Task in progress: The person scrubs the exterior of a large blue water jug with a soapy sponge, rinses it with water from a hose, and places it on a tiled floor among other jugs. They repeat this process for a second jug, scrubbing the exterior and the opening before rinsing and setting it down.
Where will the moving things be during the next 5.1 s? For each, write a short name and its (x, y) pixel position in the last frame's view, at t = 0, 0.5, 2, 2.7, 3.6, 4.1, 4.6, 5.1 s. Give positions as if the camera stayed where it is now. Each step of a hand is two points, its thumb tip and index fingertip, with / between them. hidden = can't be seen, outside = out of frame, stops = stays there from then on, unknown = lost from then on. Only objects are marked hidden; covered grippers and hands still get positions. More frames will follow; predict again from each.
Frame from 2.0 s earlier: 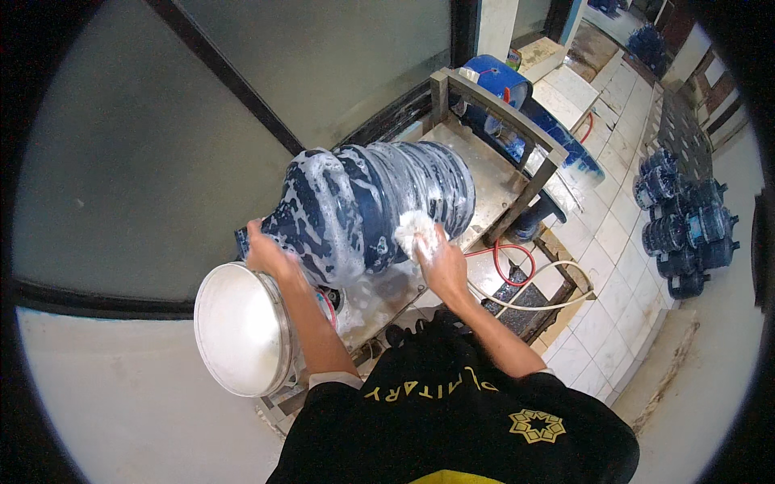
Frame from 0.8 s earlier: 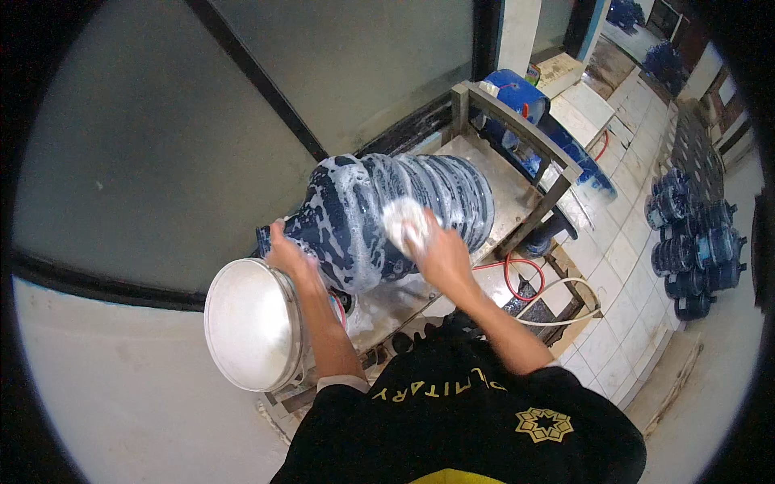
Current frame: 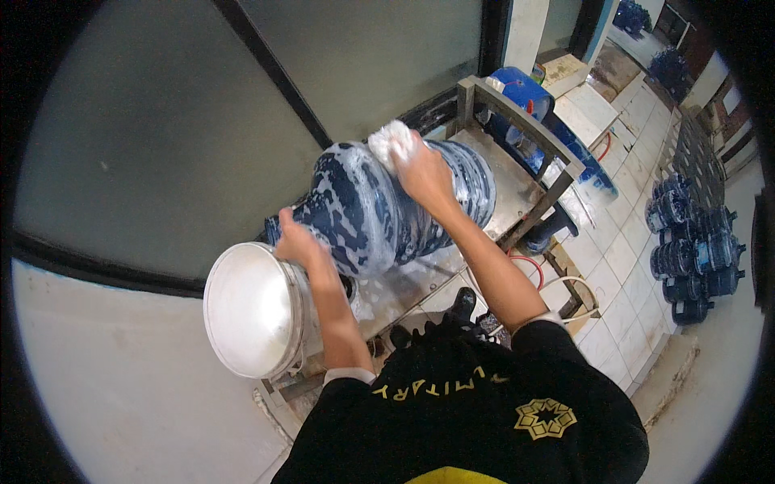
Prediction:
large blue water jug: (390, 206) (381, 190) (359, 195) (361, 202) (352, 199) (355, 201) (354, 220) (362, 223)
white soapy sponge: (391, 144) (420, 166) (406, 166) (379, 134) (420, 204) (438, 219) (449, 195) (460, 171)
left hand: (285, 209)/(291, 221) (301, 203)/(293, 196) (267, 202)/(273, 208) (257, 216)/(259, 213) (243, 229)/(246, 224) (243, 230)/(246, 226) (235, 236)/(240, 231) (232, 226)/(240, 223)
right hand: (393, 165)/(411, 148) (425, 176)/(436, 158) (407, 177)/(422, 161) (383, 139)/(396, 131) (419, 206)/(429, 197) (435, 215)/(445, 201) (446, 200)/(456, 190) (461, 174)/(465, 170)

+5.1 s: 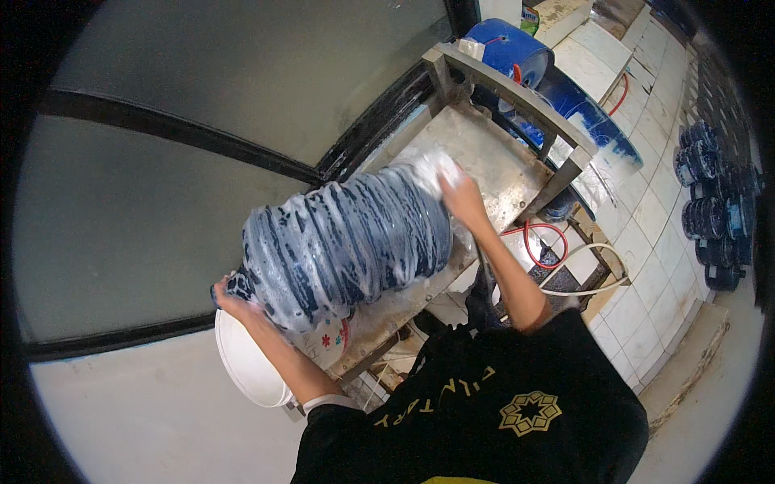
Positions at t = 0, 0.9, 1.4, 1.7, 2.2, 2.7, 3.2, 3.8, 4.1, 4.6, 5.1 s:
large blue water jug: (343, 246) (349, 254) (357, 244) (359, 238) (359, 245) (358, 244) (369, 240) (344, 239) (350, 233) (349, 224) (356, 222)
white soapy sponge: (436, 172) (470, 251) (459, 222) (440, 191) (422, 198) (399, 194) (375, 184) (384, 267) (390, 177) (410, 164) (442, 165)
left hand: (216, 286)/(224, 279) (239, 263)/(258, 255) (233, 263)/(235, 260) (232, 258)/(236, 253) (236, 260)/(240, 254) (243, 250)/(250, 245) (252, 242)/(254, 238) (241, 247)/(252, 249) (239, 243)/(250, 243) (237, 245)/(243, 237) (235, 252)/(242, 242)
right hand: (436, 178)/(443, 168) (476, 252)/(477, 242) (464, 223)/(484, 203) (438, 200)/(460, 182) (420, 209)/(441, 187) (394, 210)/(411, 189) (374, 208)/(398, 184) (381, 277)/(390, 255) (392, 196)/(409, 178) (406, 181)/(421, 166) (440, 178)/(458, 167)

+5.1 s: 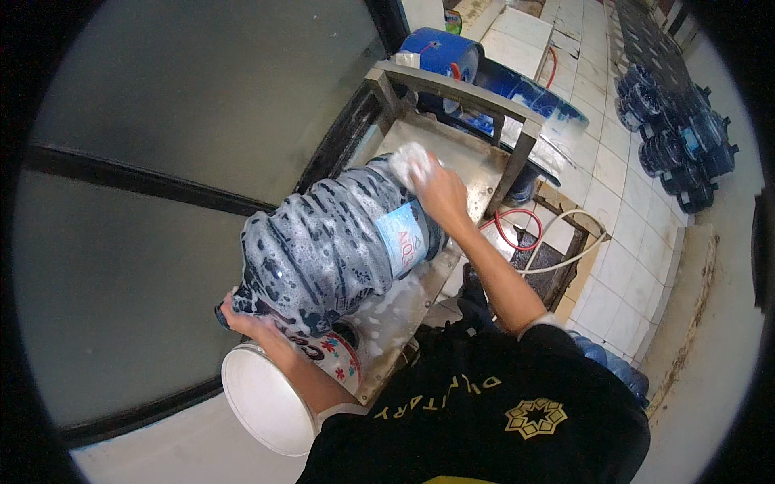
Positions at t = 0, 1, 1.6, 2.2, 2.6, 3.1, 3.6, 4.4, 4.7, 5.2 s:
large blue water jug: (339, 244) (328, 258) (353, 277) (368, 260) (358, 266) (351, 261) (356, 265) (351, 264) (357, 272) (357, 276)
white soapy sponge: (411, 166) (427, 195) (459, 254) (480, 196) (433, 198) (397, 183) (389, 184) (375, 286) (351, 246) (324, 262)
left hand: (225, 299)/(230, 288) (224, 304)/(236, 294) (265, 290)/(281, 285) (240, 311)/(240, 298) (238, 304)/(236, 296) (236, 294)/(237, 285) (245, 291)/(243, 286) (248, 298)/(246, 290) (259, 303)/(255, 296) (263, 299)/(256, 295)
right hand: (412, 178)/(426, 165) (429, 198)/(429, 191) (463, 251)/(458, 244) (475, 196)/(479, 200) (441, 210)/(452, 194) (407, 200)/(420, 183) (391, 201)/(405, 178) (369, 284)/(380, 251) (353, 260)/(366, 231) (331, 277)/(341, 240)

